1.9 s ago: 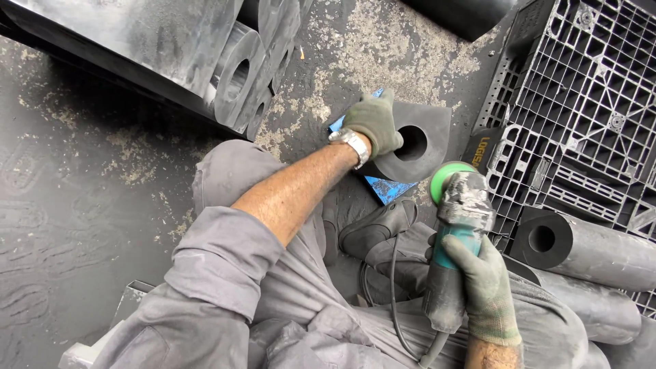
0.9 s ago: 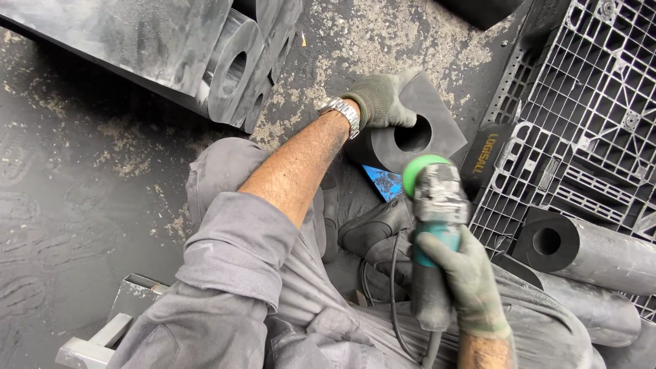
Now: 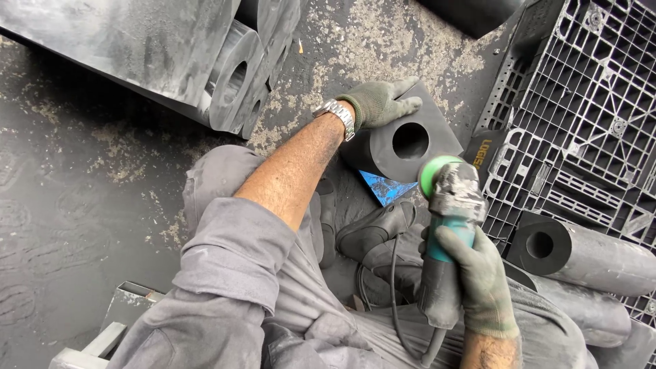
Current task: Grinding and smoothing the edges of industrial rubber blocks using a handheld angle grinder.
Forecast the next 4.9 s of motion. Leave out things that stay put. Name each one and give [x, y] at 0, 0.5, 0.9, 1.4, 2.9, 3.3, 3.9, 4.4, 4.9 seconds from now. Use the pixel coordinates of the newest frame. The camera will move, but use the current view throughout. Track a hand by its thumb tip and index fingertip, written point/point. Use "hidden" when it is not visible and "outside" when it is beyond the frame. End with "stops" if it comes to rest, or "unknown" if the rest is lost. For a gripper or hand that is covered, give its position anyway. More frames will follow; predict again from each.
teal angle grinder with green disc: [450, 236] [428, 231] [401, 209] [398, 205] [433, 245] [429, 253] [441, 248] [490, 265] [495, 272]
D-shaped black rubber block: [406, 136] [403, 135] [401, 135] [400, 135] [401, 147] [403, 149] [405, 150] [408, 149] [422, 159]
left hand: [421, 103]/[414, 75] [416, 99]/[412, 76] [402, 92]/[410, 83] [398, 93]/[407, 87] [408, 142]/[431, 101] [408, 140]/[430, 100] [411, 145]/[431, 102] [427, 130]/[421, 101] [411, 196]/[398, 163]
right hand: [440, 231]/[434, 224] [416, 230]/[414, 222] [388, 214]/[394, 205] [388, 203]/[390, 196] [422, 243]/[418, 231] [422, 254]/[421, 243] [437, 244]/[431, 236] [494, 258]/[476, 250] [511, 262]/[491, 254]

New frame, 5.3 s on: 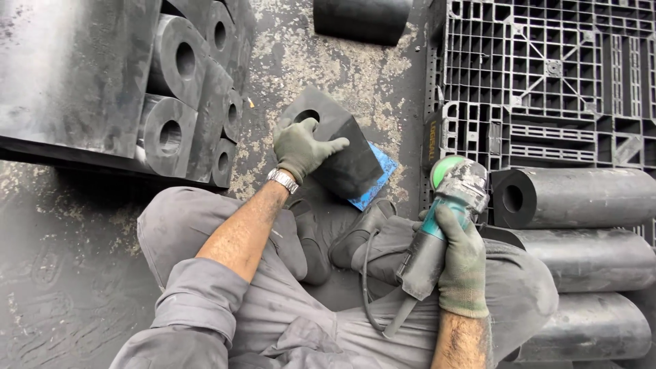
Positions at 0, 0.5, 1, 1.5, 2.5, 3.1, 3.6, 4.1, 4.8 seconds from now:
teal angle grinder with green disc: [443, 223] [419, 221] [326, 180] [280, 176] [292, 170] [304, 167] [331, 169] [345, 167] [390, 170]
D-shaped black rubber block: [330, 144] [330, 163] [316, 145] stops
left hand: [347, 146]/[316, 136] [295, 153]/[289, 158] [307, 162]/[301, 170] [262, 176]/[281, 183] [279, 168]/[290, 181] [288, 164]/[298, 177] [326, 168]/[325, 176] [343, 175]/[340, 177] [375, 174]/[372, 178]
right hand: [444, 209]/[432, 212] [417, 210]/[409, 212] [316, 172]/[322, 172] [262, 159]/[267, 167] [275, 152]/[278, 160] [290, 151]/[292, 158] [323, 151]/[319, 160] [340, 152]/[336, 161] [395, 149]/[385, 160]

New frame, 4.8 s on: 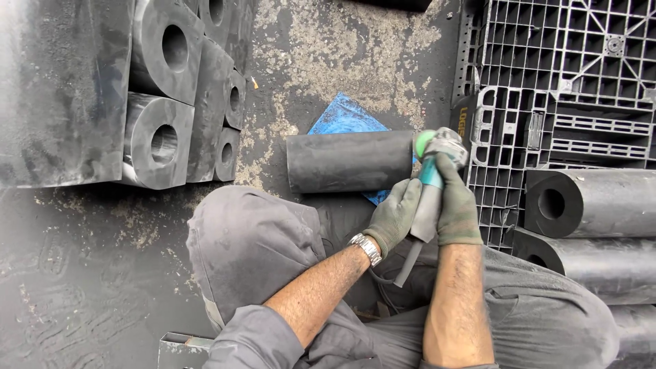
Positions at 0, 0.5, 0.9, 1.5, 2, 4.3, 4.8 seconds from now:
teal angle grinder with green disc: [433, 179] [564, 261] [533, 267] [534, 267] [524, 259] hidden hidden
D-shaped black rubber block: [351, 161] [348, 177] [336, 180] [317, 179] [309, 161] [391, 33] [379, 40]
left hand: [415, 185]/[409, 184] [437, 213]/[435, 189] [393, 191]/[392, 190] [336, 202]/[342, 188] [338, 178]/[335, 167] [379, 84]/[355, 52] [391, 68]/[399, 67]
right hand: [441, 158]/[426, 167] [608, 251]/[550, 234] [568, 250]/[528, 236] [575, 253]/[522, 242] [563, 247]/[515, 235] unknown

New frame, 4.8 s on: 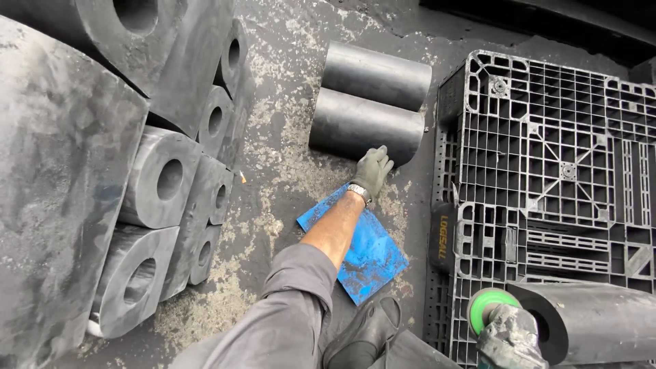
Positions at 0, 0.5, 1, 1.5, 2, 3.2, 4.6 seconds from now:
D-shaped black rubber block: [367, 127] [393, 128] stops
D-shaped black rubber block: [589, 323] [589, 323] [589, 323] [589, 323] [586, 293] [349, 286] [385, 273]
blue rectangular plate: [355, 244] [351, 237] [341, 248] stops
left hand: [378, 148]/[385, 146] [351, 208]/[352, 191] [368, 230]/[361, 216] [536, 276]/[513, 261] [538, 278]/[513, 275] [383, 300]/[360, 279] [365, 302]/[372, 266]

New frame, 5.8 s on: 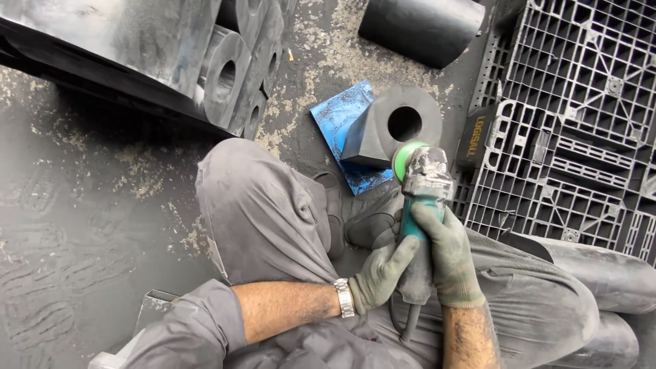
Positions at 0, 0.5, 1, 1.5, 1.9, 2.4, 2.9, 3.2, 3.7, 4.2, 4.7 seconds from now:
teal angle grinder with green disc: [422, 217] [419, 220] [411, 219] [410, 220] [422, 223] [472, 232] [439, 228] [443, 210] [443, 206] [443, 215] [434, 214]
left hand: [412, 247]/[418, 248] [410, 245]/[416, 262] [402, 245]/[416, 260] [402, 245]/[415, 263] [414, 247]/[420, 270] [466, 293]/[468, 272] [437, 273]/[450, 260] [441, 244]/[433, 252] [441, 241]/[440, 241] [440, 235]/[436, 250] [434, 236]/[427, 255]
right hand: [423, 205]/[410, 205] [413, 210]/[407, 210] [404, 210]/[404, 209] [402, 214]/[402, 210] [421, 212]/[417, 209] [494, 222]/[457, 215] [450, 212]/[426, 219] [453, 196]/[427, 202] [453, 189]/[427, 192] [455, 196]/[430, 196] [446, 196]/[423, 199]

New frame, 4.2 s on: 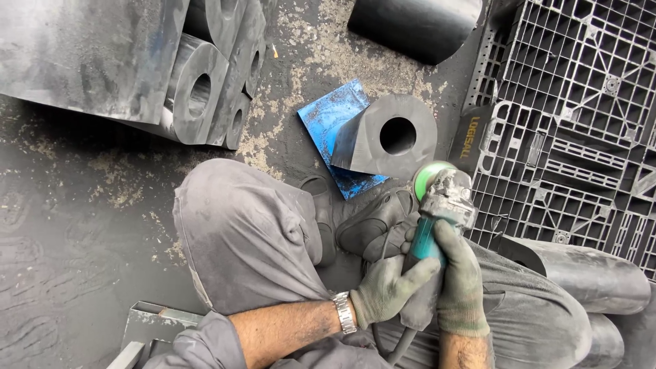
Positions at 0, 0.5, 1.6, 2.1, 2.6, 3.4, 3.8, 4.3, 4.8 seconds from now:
teal angle grinder with green disc: [434, 238] [424, 236] [423, 229] [428, 246] [437, 241] [412, 225] [413, 223] [406, 232] [394, 231]
left hand: [431, 261]/[426, 272] [423, 260]/[417, 275] [419, 254]/[420, 268] [422, 275]/[421, 281] [434, 273]/[434, 269] [411, 249]/[413, 253] [412, 247]/[415, 247] [404, 258]/[409, 271] [395, 256]/[404, 257]
right hand: [446, 221]/[420, 216] [437, 220]/[413, 219] [425, 216]/[405, 218] [429, 232]/[410, 227] [445, 225]/[419, 223] [419, 205]/[397, 207] [420, 206]/[399, 203] [405, 221]/[390, 218] [389, 222]/[378, 219]

